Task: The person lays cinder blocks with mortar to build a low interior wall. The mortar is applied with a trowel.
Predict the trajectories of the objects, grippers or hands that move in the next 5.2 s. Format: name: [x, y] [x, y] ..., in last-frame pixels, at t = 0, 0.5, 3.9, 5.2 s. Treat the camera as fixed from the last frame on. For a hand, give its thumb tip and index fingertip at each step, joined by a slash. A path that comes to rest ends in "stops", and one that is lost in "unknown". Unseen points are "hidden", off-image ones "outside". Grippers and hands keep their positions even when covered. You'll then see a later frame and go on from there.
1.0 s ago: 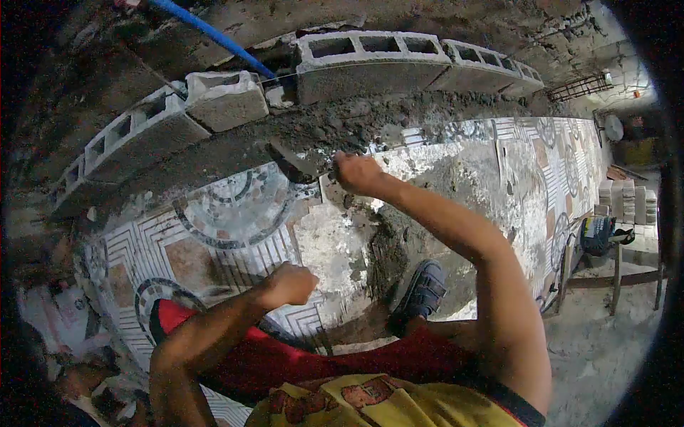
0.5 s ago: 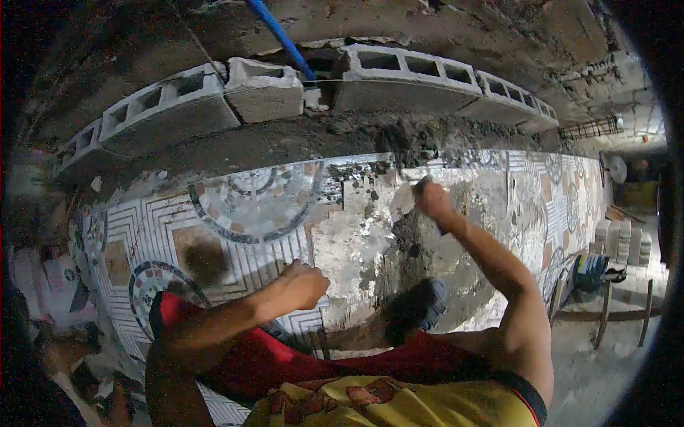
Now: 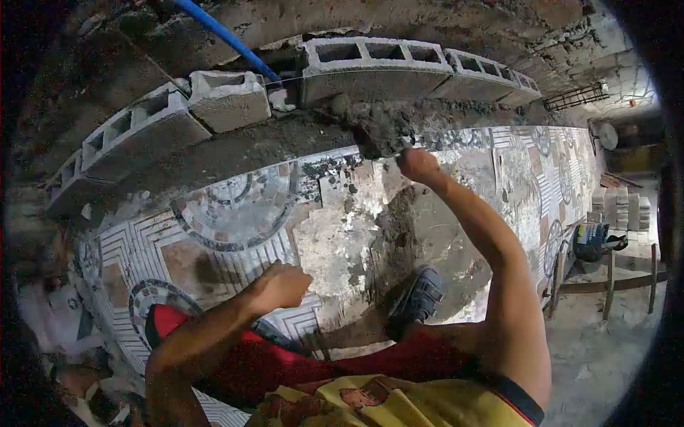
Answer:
trowel with blue handle: [379, 147] [410, 146] [404, 146] hidden
left hand: [298, 293]/[300, 286] [322, 269]/[325, 266] unknown
right hand: [397, 159]/[402, 157] [430, 157]/[435, 154] [427, 155]/[430, 154] unknown

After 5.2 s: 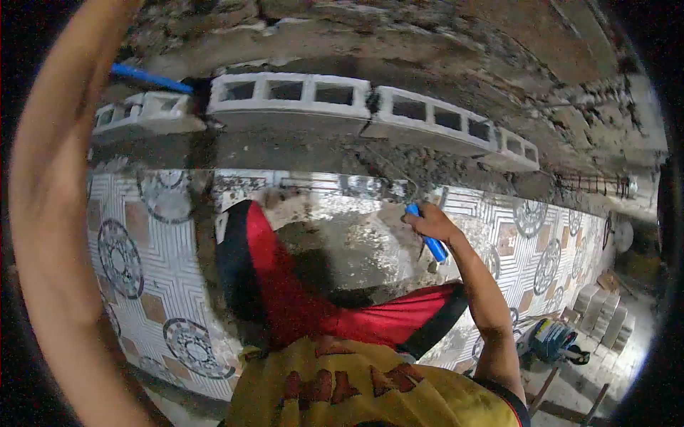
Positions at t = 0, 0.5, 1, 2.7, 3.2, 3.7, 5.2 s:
trowel with blue handle: hidden hidden [272, 160] [193, 152] [331, 159] [391, 169] [334, 172]

